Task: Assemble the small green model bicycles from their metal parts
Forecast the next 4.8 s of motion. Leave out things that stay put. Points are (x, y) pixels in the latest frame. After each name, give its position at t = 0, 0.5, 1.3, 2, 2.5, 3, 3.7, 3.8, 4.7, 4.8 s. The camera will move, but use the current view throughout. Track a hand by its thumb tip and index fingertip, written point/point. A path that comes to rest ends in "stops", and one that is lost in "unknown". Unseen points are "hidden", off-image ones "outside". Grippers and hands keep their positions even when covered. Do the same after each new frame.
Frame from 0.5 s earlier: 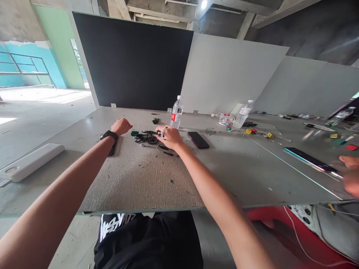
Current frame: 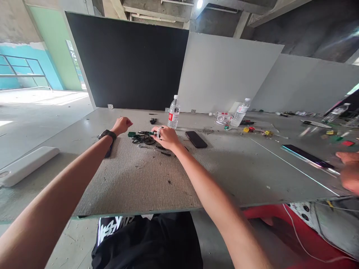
green model bicycle frame with spoked wheel: (151, 135) (150, 135) (149, 134) (152, 128) (151, 129) (147, 131) (145, 132) stops
left hand: (132, 124)/(131, 126) (139, 133)/(139, 136) (138, 131)/(138, 132) (140, 134)/(139, 136) (142, 135)/(140, 137) (143, 136)/(141, 137) (141, 134)/(135, 134) (141, 133)/(134, 130) (140, 135)/(138, 133) (139, 136)/(138, 132)
right hand: (154, 135)/(152, 133) (150, 137)/(150, 133) (149, 136)/(149, 134) (149, 132)/(154, 134) (147, 133)/(152, 134) (145, 135)/(149, 135) (143, 136)/(148, 137) stops

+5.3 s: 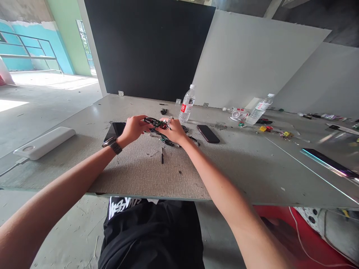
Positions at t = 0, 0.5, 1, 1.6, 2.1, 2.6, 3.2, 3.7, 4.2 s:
left hand: (153, 126)/(151, 124) (154, 126)/(154, 123) (151, 127)/(149, 126) (149, 131)/(147, 132) stops
right hand: (156, 128)/(161, 129) (156, 130)/(159, 130) (155, 131)/(158, 130) (154, 135)/(157, 126) (155, 129)/(156, 120) (152, 132)/(151, 132) (151, 131)/(152, 132) (152, 134)/(152, 134) (149, 135)/(149, 135)

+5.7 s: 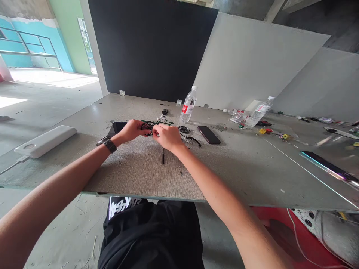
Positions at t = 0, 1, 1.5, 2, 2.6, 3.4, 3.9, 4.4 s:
right hand: (156, 132)/(154, 133) (157, 133)/(154, 130) (157, 133)/(156, 132) (158, 132)/(157, 133) (159, 132)/(158, 130) (155, 132)/(157, 132) (155, 132)/(157, 132) (155, 129)/(164, 131)

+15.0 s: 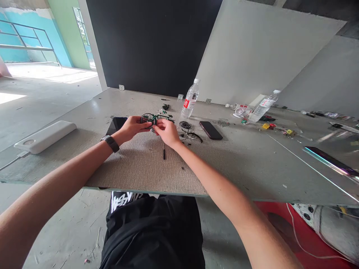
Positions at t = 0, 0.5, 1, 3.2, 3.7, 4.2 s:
green model bicycle frame with spoked wheel: (155, 120) (155, 121) (156, 121) (161, 110) stops
right hand: (151, 125)/(153, 124) (168, 112)/(168, 114) (166, 123)/(166, 119) (169, 111)/(168, 108) stops

